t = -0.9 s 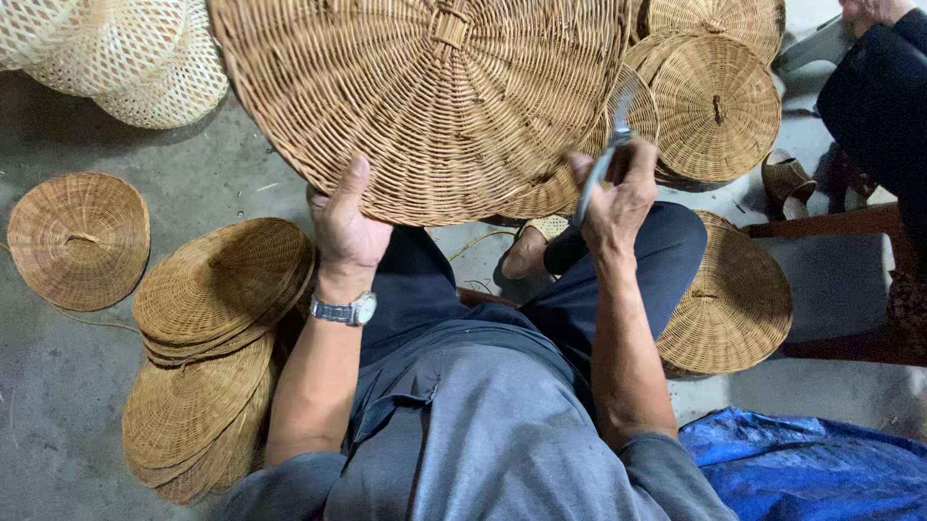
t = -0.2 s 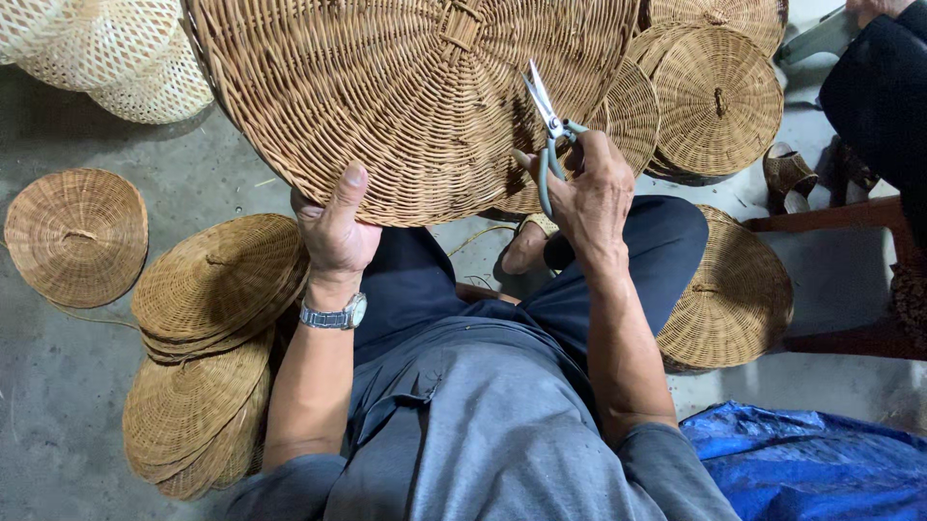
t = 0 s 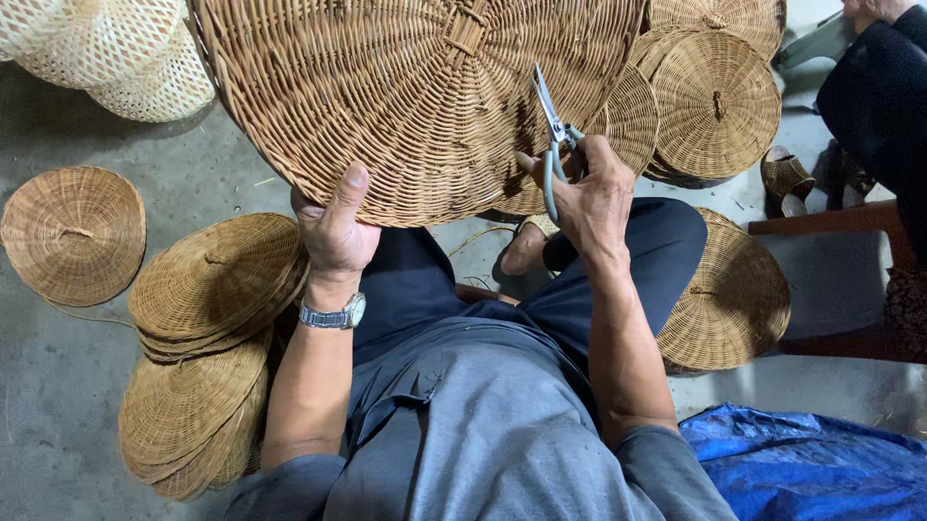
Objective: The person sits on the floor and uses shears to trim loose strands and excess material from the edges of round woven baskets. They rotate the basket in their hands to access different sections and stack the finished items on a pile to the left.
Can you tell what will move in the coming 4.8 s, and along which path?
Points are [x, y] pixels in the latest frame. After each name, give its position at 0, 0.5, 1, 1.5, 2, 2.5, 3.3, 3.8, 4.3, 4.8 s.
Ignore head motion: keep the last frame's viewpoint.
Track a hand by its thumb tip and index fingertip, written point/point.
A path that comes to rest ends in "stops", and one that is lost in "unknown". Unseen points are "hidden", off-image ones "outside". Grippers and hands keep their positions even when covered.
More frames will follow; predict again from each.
large round wicker lid: [435, 58] [435, 58] [424, 66] [432, 66] [438, 68] [448, 79] [451, 27] [434, 27] [446, 35] [444, 35]
grey-handled shears: [558, 133] [552, 130] [619, 112] [622, 101] [621, 110] [685, 102] [647, 103] [553, 185] [528, 182] [526, 181]
left hand: [355, 174]/[337, 128] [358, 179]/[346, 135] [345, 180]/[328, 130] [335, 171]/[322, 122] [339, 172]/[325, 125] [312, 118]/[319, 81] [367, 132]/[390, 99] [344, 117]/[332, 75] [354, 127]/[342, 87] [350, 127]/[332, 86]
right hand: [523, 158]/[575, 169] [523, 157]/[570, 171] [578, 138]/[642, 130] [589, 137]/[655, 121] [603, 146]/[652, 128] [671, 117]/[655, 121] [609, 110]/[614, 105] [578, 219]/[526, 216] [566, 198]/[519, 215] [567, 195]/[513, 221]

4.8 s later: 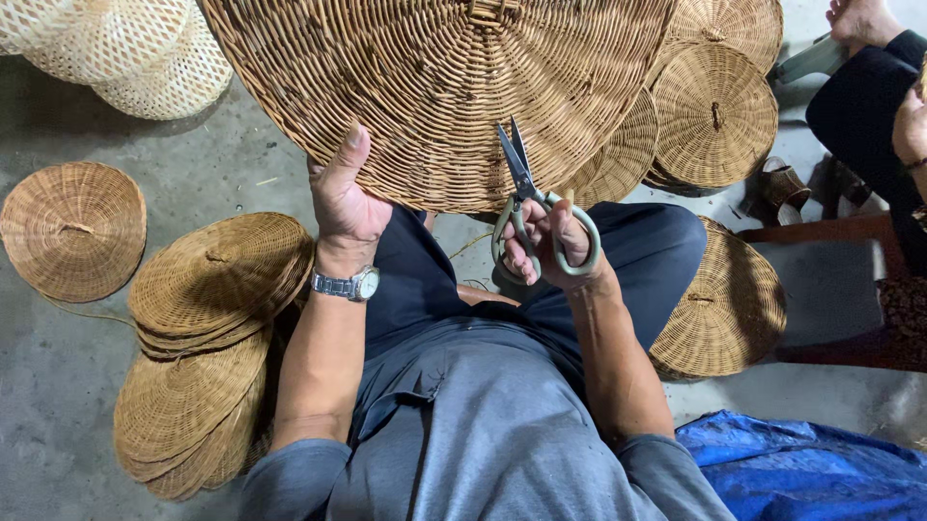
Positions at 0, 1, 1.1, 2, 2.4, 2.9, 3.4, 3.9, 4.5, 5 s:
large round wicker lid: [452, 46] [407, 42] [409, 43] [428, 42] [438, 45] [438, 48] [470, 67] [444, 48] [443, 50] [451, 52]
grey-handled shears: [527, 191] [531, 181] [531, 181] [547, 164] [552, 161] [567, 181] [641, 129] [598, 144] [533, 159] [531, 162]
left hand: [356, 133]/[340, 93] [337, 128]/[322, 84] [340, 128]/[323, 84] [337, 97]/[330, 65] [331, 83]/[335, 57] [327, 75]/[332, 42] [320, 93]/[329, 63] [401, 136]/[406, 104] [391, 126]/[390, 90] [395, 124]/[393, 89]
right hand: [568, 206]/[514, 230] [504, 218]/[553, 196] [508, 216]/[556, 198] [546, 192]/[581, 170] [562, 181]/[588, 159] [554, 217]/[596, 175] [597, 148]/[611, 135] [559, 150]/[563, 150] [558, 177]/[568, 160] [551, 175]/[564, 166]

